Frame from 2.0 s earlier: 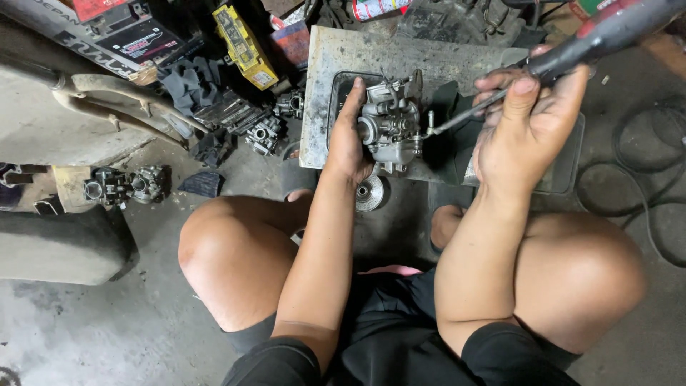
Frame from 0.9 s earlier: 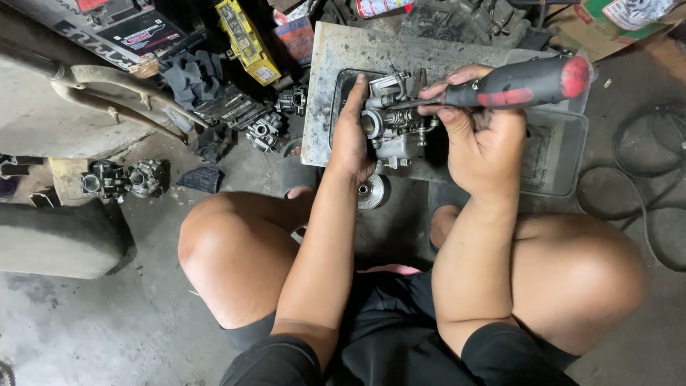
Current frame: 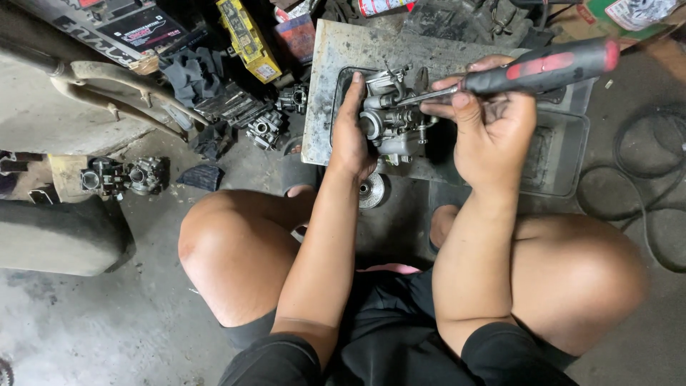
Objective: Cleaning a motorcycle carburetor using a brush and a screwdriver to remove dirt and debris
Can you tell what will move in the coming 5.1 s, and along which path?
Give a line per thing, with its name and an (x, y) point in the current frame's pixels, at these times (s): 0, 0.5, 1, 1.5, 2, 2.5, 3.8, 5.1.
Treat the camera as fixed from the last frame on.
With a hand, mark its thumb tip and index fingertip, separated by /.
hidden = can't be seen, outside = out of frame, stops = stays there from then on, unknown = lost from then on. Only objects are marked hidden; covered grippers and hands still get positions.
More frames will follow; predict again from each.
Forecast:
silver motorcycle carburetor: (392, 118) (392, 122) (394, 121) (393, 120) (393, 117) (394, 111) (384, 121) (373, 120)
black and red screwdriver: (493, 81) (472, 97) (486, 80) (474, 95) (492, 90) (475, 102) (455, 110) (433, 104)
left hand: (353, 79)/(388, 82) (356, 80)/(390, 87) (359, 81)/(390, 82) (355, 82)/(383, 79) (364, 85)/(386, 89) (366, 85)/(383, 95) (345, 79)/(399, 83) (327, 74)/(380, 82)
right hand: (458, 93)/(482, 68) (448, 110)/(467, 81) (466, 94)/(487, 65) (458, 109)/(476, 78) (481, 105)/(494, 75) (455, 112)/(473, 85) (453, 126)/(461, 125) (411, 124)/(409, 123)

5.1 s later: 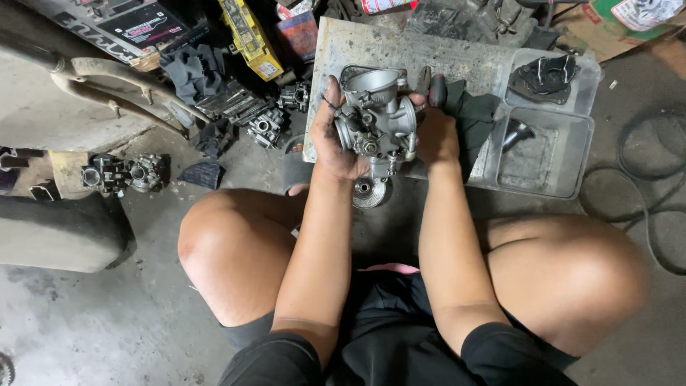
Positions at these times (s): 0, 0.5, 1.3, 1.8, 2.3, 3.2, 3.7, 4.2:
silver motorcycle carburetor: (376, 120) (346, 104) (351, 105) (359, 113) (368, 122) (373, 124) stops
green-handled toothbrush: hidden hidden hidden (436, 107) (448, 104) (436, 112) (447, 110) (447, 115)
left hand: (330, 73)/(384, 82) (294, 71)/(341, 58) (293, 60)/(341, 56) (301, 80)/(343, 76) (326, 79)/(346, 77) (336, 80)/(355, 80) stops
right hand: (413, 124)/(411, 123) (387, 154)/(412, 146) (416, 140)/(417, 117) (447, 110)/(439, 109) (469, 107)/(479, 106) (453, 115)/(460, 106) (463, 115)/(476, 104) (464, 118)/(473, 110)

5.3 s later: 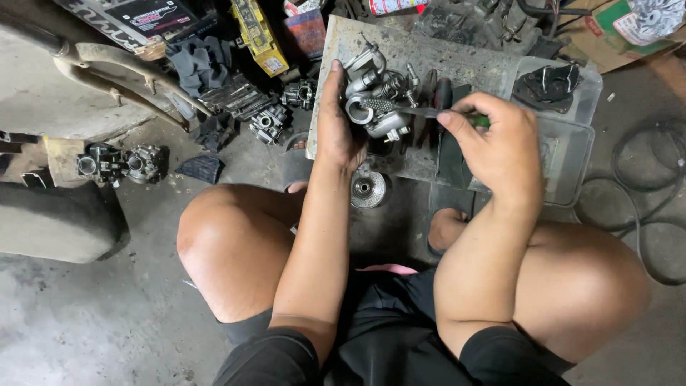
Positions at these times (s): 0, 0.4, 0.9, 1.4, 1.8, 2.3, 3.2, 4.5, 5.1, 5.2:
silver motorcycle carburetor: (377, 98) (377, 97) (378, 95) (378, 96) (377, 94) (375, 93) (377, 89) (371, 104) (377, 115) (383, 122)
green-handled toothbrush: (429, 112) (440, 111) (449, 111) (446, 114) (446, 115) (438, 121) (445, 118) (450, 115) (474, 109) (467, 116)
left hand: (334, 68)/(364, 59) (330, 67)/(369, 61) (329, 65)/(366, 59) (331, 66)/(369, 63) (330, 64)/(367, 54) (330, 65)/(371, 59) (334, 60)/(369, 57) (329, 65)/(371, 64) (340, 69)/(372, 76) (350, 73)/(379, 86)
right hand: (445, 122)/(455, 115) (457, 118)/(470, 112) (467, 118)/(481, 112) (462, 122)/(474, 116) (464, 122)/(476, 113) (454, 126)/(468, 117) (461, 123)/(473, 115) (469, 123)/(480, 116) (492, 115)/(503, 116) (486, 121)/(495, 119)

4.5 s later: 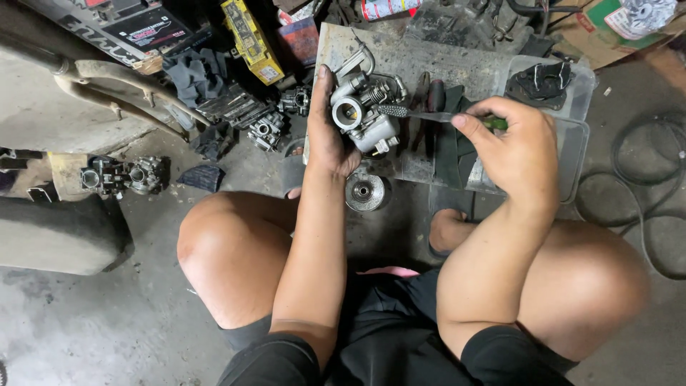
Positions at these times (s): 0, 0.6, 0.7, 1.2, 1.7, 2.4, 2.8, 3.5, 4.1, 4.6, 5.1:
silver motorcycle carburetor: (363, 108) (370, 120) (376, 126) (382, 137) (376, 135) (361, 115) (342, 98) (343, 98) (345, 95) (347, 98) (356, 97)
green-handled toothbrush: (442, 117) (465, 110) (458, 117) (457, 127) (442, 128) (461, 119) (430, 135) (432, 131) (430, 132) (442, 124) (439, 120)
left hand: (320, 72)/(361, 69) (331, 76)/(363, 82) (342, 79)/(371, 91) (356, 85)/(384, 103) (348, 83)/(395, 97) (314, 75)/(372, 72) (299, 80)/(352, 63) (304, 79)/(360, 64) (307, 77)/(358, 63) (303, 78)/(357, 63) (308, 76)/(348, 63)
right hand: (460, 124)/(471, 117) (483, 116)/(494, 116) (477, 122)/(486, 119) (473, 129)/(478, 121) (452, 131)/(458, 130) (474, 125)/(482, 124) (444, 138)/(456, 132) (454, 130)/(462, 123) (444, 136)/(451, 133) (456, 130)/(462, 128) (452, 126)/(462, 123)

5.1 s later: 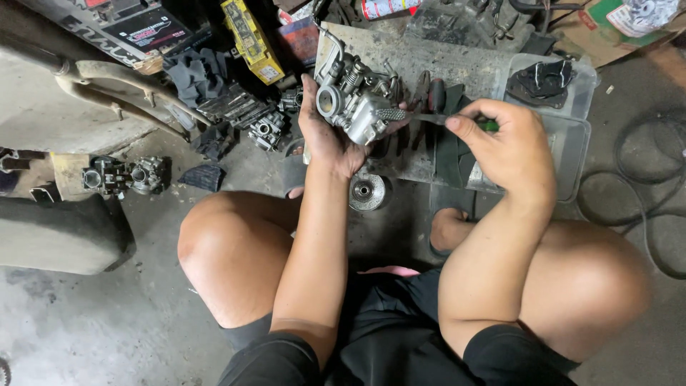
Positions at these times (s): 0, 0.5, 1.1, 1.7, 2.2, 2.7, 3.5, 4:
silver motorcycle carburetor: (354, 96) (345, 91) (339, 87) (333, 84) (335, 83) (339, 83) (356, 82) (362, 83)
green-handled toothbrush: (437, 119) (423, 130) (412, 126) (416, 119) (411, 125) (407, 133) (416, 132) (414, 127)
left hand: (305, 77)/(346, 63) (282, 68)/(332, 63) (282, 77)/(332, 66) (276, 79)/(329, 64) (276, 81)/(330, 65) (270, 73)/(321, 61) (298, 71)/(330, 61) (307, 78)/(338, 71)
right hand: (451, 124)/(461, 122) (438, 134)/(448, 132) (424, 127)/(431, 122) (428, 120)/(435, 119) (422, 125)/(425, 123) (421, 134)/(428, 133) (436, 134)/(442, 138) (429, 134)/(440, 133)

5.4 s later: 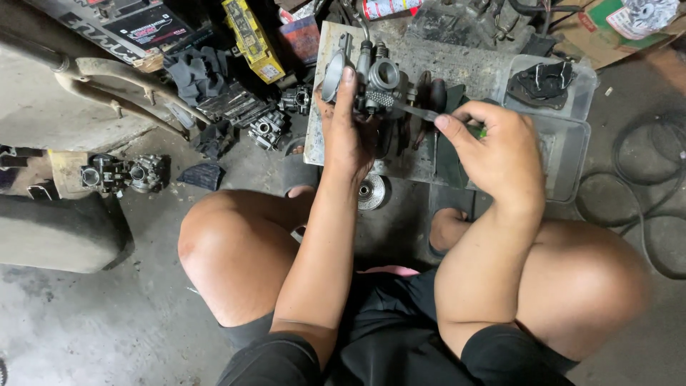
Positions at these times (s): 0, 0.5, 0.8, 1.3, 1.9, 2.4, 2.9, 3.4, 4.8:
silver motorcycle carburetor: (364, 80) (364, 81) (368, 84) (372, 98) (369, 105) (357, 120) (358, 123) (362, 129) (357, 110)
green-handled toothbrush: (428, 115) (433, 122) (432, 123) (449, 121) (462, 114) (495, 90) (476, 106) (468, 95) (464, 130)
left hand: (347, 78)/(341, 66) (347, 81)/(339, 67) (334, 79)/(339, 60) (318, 75)/(353, 57) (318, 79)/(352, 62) (304, 89)/(360, 71) (303, 93)/(358, 70) (307, 94)/(385, 68) (299, 96)/(341, 72)
right hand: (444, 124)/(454, 125) (452, 132)/(462, 132) (450, 131)/(459, 131) (469, 131)/(476, 130) (481, 127)/(494, 130) (514, 104)/(493, 136) (502, 105)/(479, 131) (485, 103)/(478, 127) (486, 138)/(502, 134)

